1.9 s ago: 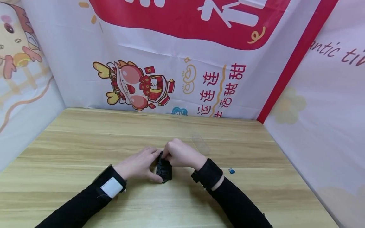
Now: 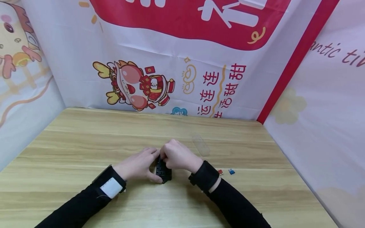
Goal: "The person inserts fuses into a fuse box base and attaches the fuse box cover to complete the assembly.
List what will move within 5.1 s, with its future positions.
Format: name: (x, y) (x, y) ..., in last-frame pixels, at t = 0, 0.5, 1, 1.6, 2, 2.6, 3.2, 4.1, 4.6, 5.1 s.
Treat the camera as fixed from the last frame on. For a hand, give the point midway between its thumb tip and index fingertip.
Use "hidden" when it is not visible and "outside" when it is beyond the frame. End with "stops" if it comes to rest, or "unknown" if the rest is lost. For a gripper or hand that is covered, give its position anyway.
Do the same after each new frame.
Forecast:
right hand: (164, 159) (161, 159) (165, 154) (165, 149) (169, 147) (174, 144) (183, 146) (204, 153) (214, 157) (222, 160)

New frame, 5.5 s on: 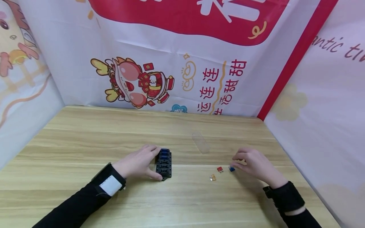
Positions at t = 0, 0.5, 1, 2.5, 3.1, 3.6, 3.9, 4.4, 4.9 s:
blue blade fuse: (232, 168) (231, 169) (231, 169) (229, 169) (228, 166) (229, 161) (230, 161) (229, 160) (226, 157)
right hand: (229, 164) (230, 168) (229, 171) (227, 171) (226, 168) (227, 162) (227, 162) (225, 160) (225, 159)

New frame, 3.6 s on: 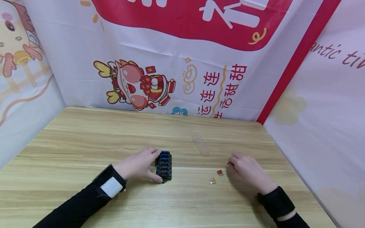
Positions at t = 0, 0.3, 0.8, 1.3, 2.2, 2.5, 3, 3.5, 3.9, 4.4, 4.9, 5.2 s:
blue blade fuse: (229, 164) (230, 163) (229, 162) (226, 160) (223, 160) (220, 159) (219, 158) (216, 155) (202, 150) (191, 151) (174, 154) (169, 156)
right hand: (227, 165) (227, 164) (225, 163) (225, 161) (221, 160) (218, 160) (218, 159) (214, 156) (201, 151) (189, 151) (173, 155) (168, 157)

